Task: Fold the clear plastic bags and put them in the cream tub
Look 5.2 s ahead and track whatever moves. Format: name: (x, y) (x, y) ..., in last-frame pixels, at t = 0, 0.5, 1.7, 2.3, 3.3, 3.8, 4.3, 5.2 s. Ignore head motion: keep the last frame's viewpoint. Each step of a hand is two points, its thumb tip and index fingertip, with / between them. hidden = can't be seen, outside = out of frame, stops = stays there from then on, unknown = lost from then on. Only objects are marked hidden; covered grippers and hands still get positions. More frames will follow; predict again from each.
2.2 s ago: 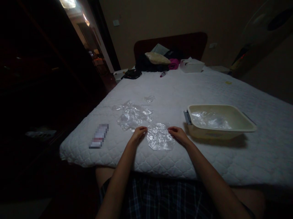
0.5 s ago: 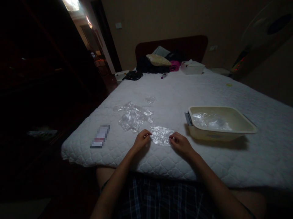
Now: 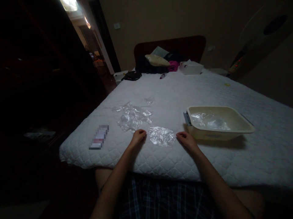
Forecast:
clear plastic bag: (162, 136) (161, 136) (162, 138) (162, 139) (162, 139) (161, 140) (162, 141) (163, 142)
left hand: (147, 132)/(147, 133) (151, 131)/(149, 132) (150, 132)/(149, 133) (152, 136)/(149, 133) (151, 137)/(150, 135) (149, 139)/(151, 135) (149, 141)/(152, 140) (153, 145)/(154, 142)
right hand: (176, 134)/(177, 135) (173, 134)/(174, 136) (173, 137)/(174, 137) (172, 137)/(172, 137) (174, 138)/(175, 136) (171, 140)/(174, 137) (174, 140)/(174, 139) (175, 140)/(173, 136)

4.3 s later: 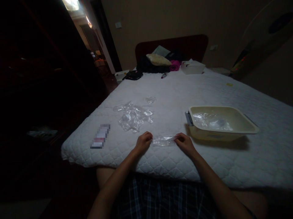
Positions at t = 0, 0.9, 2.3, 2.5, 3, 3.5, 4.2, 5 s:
clear plastic bag: (163, 141) (164, 142) (163, 140) (161, 140) (160, 147) (159, 147) (159, 139) (160, 138)
left hand: (150, 141)/(153, 140) (154, 144)/(155, 142) (152, 152)/(155, 143) (151, 154)/(154, 145) (151, 148)/(155, 144) (153, 148)/(157, 144) (156, 142)/(156, 145) (157, 136)/(154, 141)
right hand: (176, 140)/(176, 139) (177, 140)/(174, 136) (167, 149)/(163, 145) (164, 150)/(160, 147) (168, 149)/(165, 150) (165, 150)/(162, 145) (165, 145)/(165, 143) (163, 140)/(160, 138)

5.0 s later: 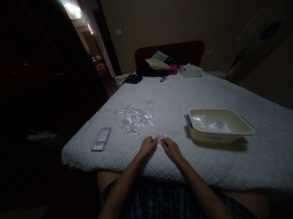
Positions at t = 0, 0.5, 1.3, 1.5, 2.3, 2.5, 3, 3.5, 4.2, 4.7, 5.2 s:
clear plastic bag: (160, 141) (159, 140) (161, 141) (162, 140) (164, 143) (175, 135) (201, 119) (198, 122) (196, 121) (195, 122) hidden
left hand: (157, 138)/(155, 143) (156, 136)/(152, 141) (156, 144)/(158, 140) (157, 140)/(157, 140) (159, 137)/(160, 140) (159, 137)/(160, 139) (159, 138)/(160, 141) stops
right hand: (163, 142)/(160, 140) (163, 143)/(161, 141) (165, 139)/(163, 139) (172, 136)/(169, 135) (167, 139)/(168, 141) (178, 132)/(179, 134) (205, 115)/(206, 114) (200, 121)/(202, 117) (197, 117)/(199, 120) (196, 124)/(194, 120) unknown

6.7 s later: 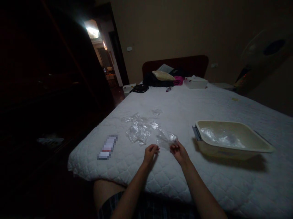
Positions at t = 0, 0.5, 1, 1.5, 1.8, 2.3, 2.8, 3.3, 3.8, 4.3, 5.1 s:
clear plastic bag: (167, 139) (164, 151) (166, 157) (165, 155) (163, 153) (164, 148) (168, 158) (167, 164) (169, 165) (169, 167) (169, 163)
left hand: (157, 147)/(158, 149) (156, 147)/(156, 145) (158, 147)/(157, 148) (153, 145)/(154, 148) (150, 144)/(154, 146) (150, 144)/(154, 145) (146, 143)/(153, 143) (152, 142)/(158, 144) (158, 144)/(158, 144) stops
right hand: (176, 140)/(177, 145) (174, 148)/(173, 144) (172, 148)/(172, 143) (175, 145)/(174, 142) (173, 153)/(178, 143) (162, 164)/(157, 156) (173, 147)/(170, 144) (174, 144)/(173, 145) (175, 148)/(173, 144) (183, 153)/(180, 147) (172, 142)/(171, 140)

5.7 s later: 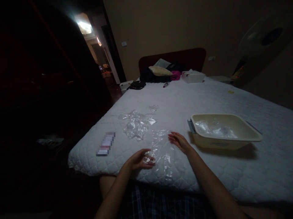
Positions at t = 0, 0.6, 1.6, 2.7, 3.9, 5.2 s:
left hand: (149, 150)/(152, 151) (143, 155)/(143, 156) (147, 154)/(149, 150) (151, 152)/(152, 150) (153, 148)/(151, 151) (150, 152)/(151, 150)
right hand: (173, 134)/(172, 133) (172, 132)/(172, 131) (150, 153)/(147, 152) (156, 147)/(155, 143) (160, 146)/(160, 143) (162, 146)/(160, 145)

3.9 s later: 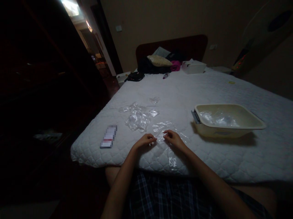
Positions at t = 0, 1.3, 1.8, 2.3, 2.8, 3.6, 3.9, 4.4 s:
left hand: (157, 139)/(155, 141) (155, 143)/(155, 141) (154, 151)/(157, 147) (154, 152)/(159, 147) (153, 152)/(158, 148) (154, 151)/(159, 145) stops
right hand: (164, 137)/(164, 134) (166, 137)/(164, 136) (159, 165)/(157, 164) (159, 165)/(158, 166) (161, 151)/(158, 151) (161, 136)/(159, 135) stops

